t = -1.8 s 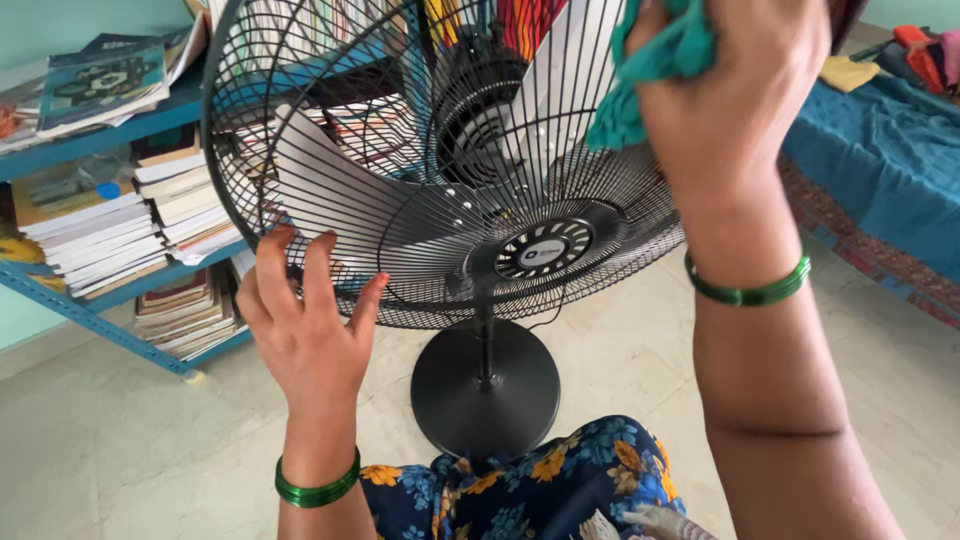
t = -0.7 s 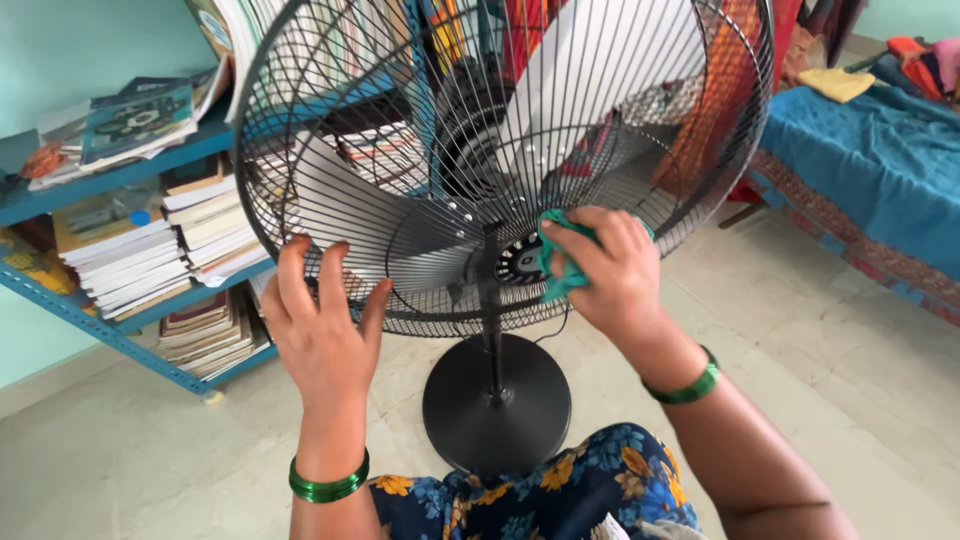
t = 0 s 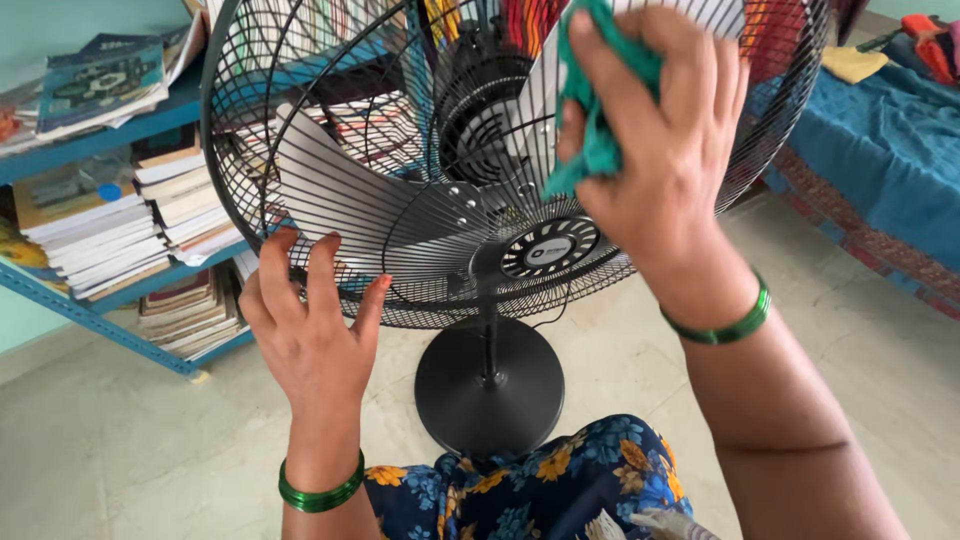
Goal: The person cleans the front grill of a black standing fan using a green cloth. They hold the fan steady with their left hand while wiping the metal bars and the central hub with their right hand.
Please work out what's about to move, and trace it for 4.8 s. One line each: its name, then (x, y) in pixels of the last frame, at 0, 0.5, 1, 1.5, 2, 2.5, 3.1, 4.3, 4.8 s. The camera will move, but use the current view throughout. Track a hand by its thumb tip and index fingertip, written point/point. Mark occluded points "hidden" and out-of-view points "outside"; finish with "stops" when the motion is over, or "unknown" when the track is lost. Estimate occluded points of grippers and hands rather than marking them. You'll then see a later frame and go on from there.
green cloth: (597, 102) (580, 223) (579, 262) (553, 90) (573, 203) (568, 260) (514, 87) (557, 259) (536, 290)
right hand: (589, 112)/(589, 39) (570, 216)/(559, 178) (579, 248)/(563, 208) (564, 91)/(548, 21) (569, 195)/(560, 153) (561, 250)/(554, 220) (539, 94)/(510, 22) (551, 254)/(538, 222) (536, 283)/(508, 246)

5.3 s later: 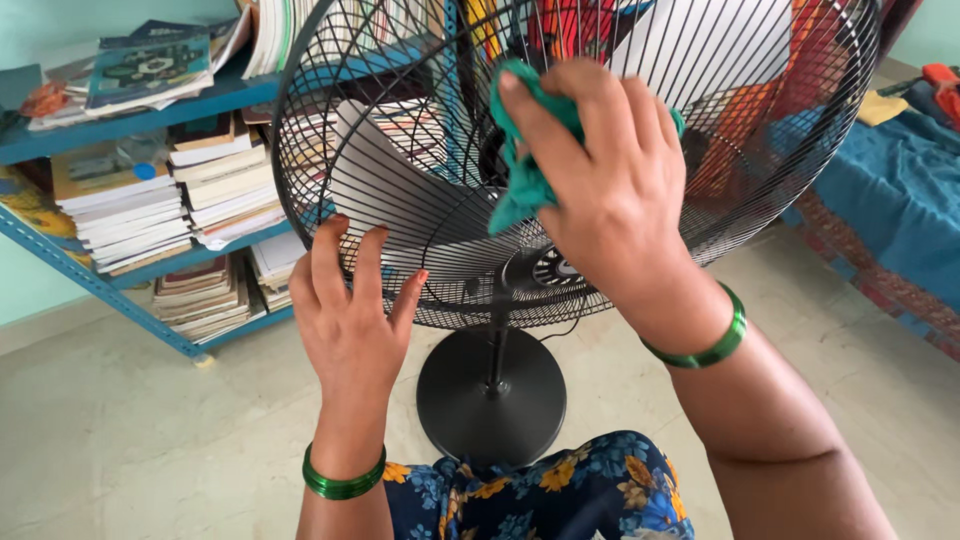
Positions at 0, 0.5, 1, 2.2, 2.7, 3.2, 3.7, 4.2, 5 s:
green cloth: (528, 147) (569, 243) (576, 272) (542, 211) (571, 266) (557, 297) (459, 171) (546, 259) (568, 287)
black standing fan: (522, 204) (527, 203) (526, 209) (520, 202) (528, 209) (529, 213) (524, 207) (530, 195) (547, 205)
left hand: (423, 271)/(379, 234) (422, 269)/(380, 231) (418, 270)/(377, 237) (424, 274)/(381, 234) (423, 272)/(383, 237) (424, 279)/(383, 241) (425, 273)/(383, 231) (426, 266)/(385, 227) (400, 269)/(316, 218)
right hand: (539, 146)/(514, 78) (562, 240)/(547, 199) (577, 278)/(560, 237) (533, 210)/(516, 174) (561, 265)/(551, 237) (549, 291)/(535, 260) (467, 174)/(431, 120) (540, 255)/(527, 224) (561, 276)/(560, 250)

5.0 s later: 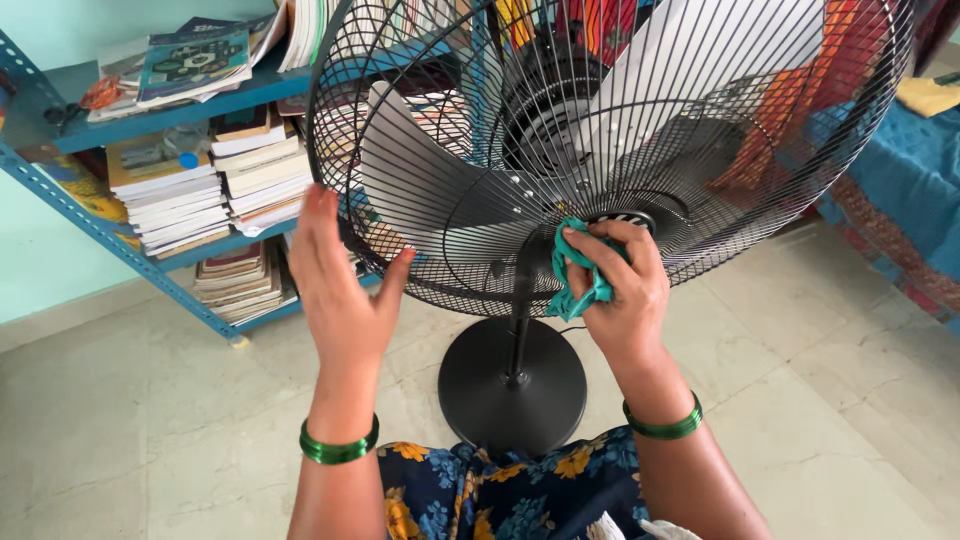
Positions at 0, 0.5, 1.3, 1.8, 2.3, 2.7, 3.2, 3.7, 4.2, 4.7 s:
green cloth: (578, 270) (577, 277) (598, 299) (602, 303) (606, 303) (593, 295) (456, 164) (556, 242) (451, 187) (507, 219)
left hand: (413, 248)/(332, 195) (429, 248)/(336, 197) (379, 256)/(328, 211) (396, 293)/(403, 251) (410, 238)/(325, 203) (430, 233)/(314, 177) (408, 240)/(333, 186) (409, 244)/(358, 199) (424, 252)/(362, 201) (424, 249)/(367, 200)
right hand: (572, 259)/(571, 232) (573, 263)/(575, 238) (592, 285)/(605, 258) (599, 289)/(611, 263) (603, 290)/(614, 265) (588, 282)/(610, 246) (461, 185)/(428, 131) (543, 246)/(524, 215) (467, 201)/(424, 152) (507, 223)/(472, 186)

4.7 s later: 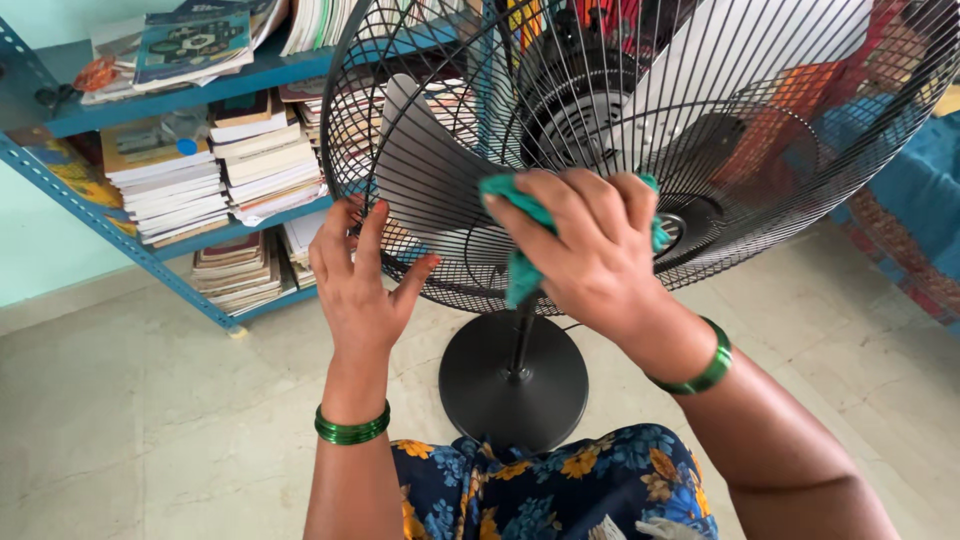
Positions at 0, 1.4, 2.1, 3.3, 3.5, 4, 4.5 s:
green cloth: (528, 228) (630, 340) (526, 354) (471, 331) (490, 314) (556, 174) (545, 228)
black standing fan: (570, 180) (569, 191) (569, 191) (548, 195) (549, 193) (555, 195) (561, 198)
left hand: (436, 253)/(379, 203) (430, 298)/(383, 250) (542, 372)/(512, 307) (488, 344)/(445, 293) (506, 329)/(469, 285) (571, 195)/(574, 166) (558, 234)/(558, 213)
right hand: (527, 231)/(492, 193) (620, 324)/(627, 298) (525, 394)/(535, 305) (768, 243)/(796, 231) (760, 262)/(790, 259) (758, 285)/(796, 272) (755, 289)/(795, 271)

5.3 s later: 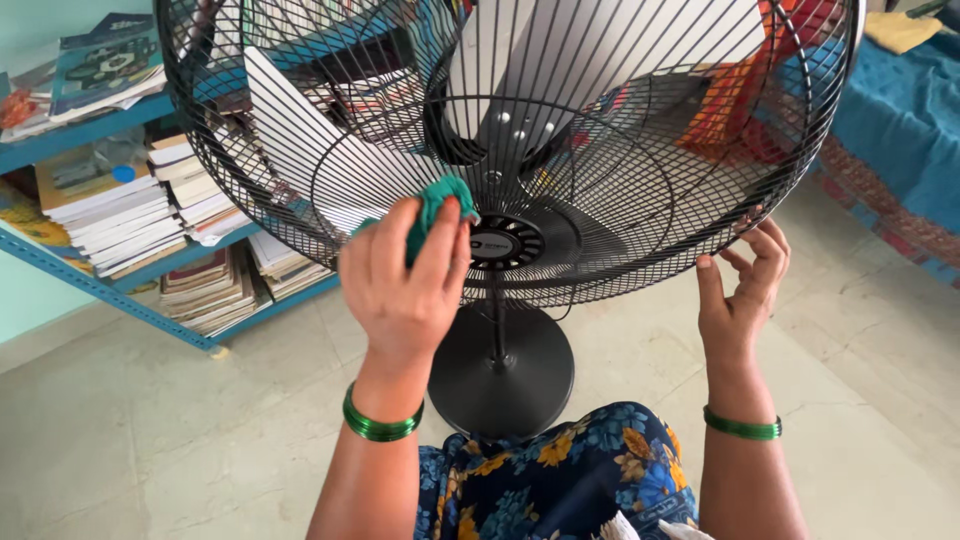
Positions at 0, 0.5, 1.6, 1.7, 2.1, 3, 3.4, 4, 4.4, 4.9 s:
green cloth: (438, 210) (390, 186) (360, 180) (309, 141) (417, 248) (395, 234) (406, 244) (349, 248) (422, 246) (313, 249)
left hand: (463, 220)/(450, 202) (409, 194)/(393, 174) (393, 186)/(366, 167) (350, 160)/(319, 138) (451, 247)/(434, 234) (423, 235)/(397, 223) (436, 248)/(420, 235) (373, 238)/(339, 231) (449, 250)/(437, 234) (334, 237)/(303, 231)

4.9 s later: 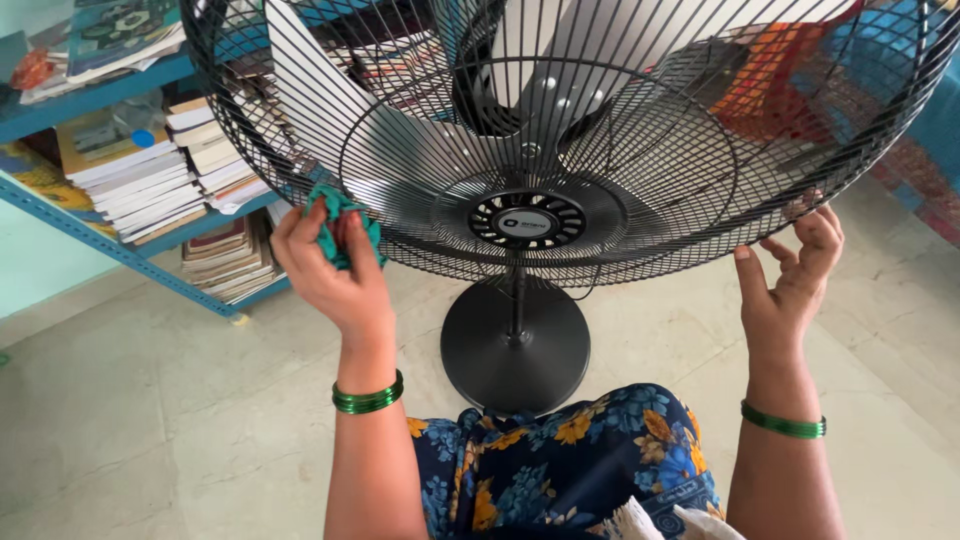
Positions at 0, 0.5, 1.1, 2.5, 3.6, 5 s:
green cloth: (339, 225) (466, 237) (343, 240) (368, 234) (393, 245) (462, 247)
left hand: (359, 212)/(328, 206) (486, 239)/(471, 225) (361, 225)/(332, 220) (391, 220)/(357, 217) (422, 233)/(385, 226) (492, 254)/(484, 234)

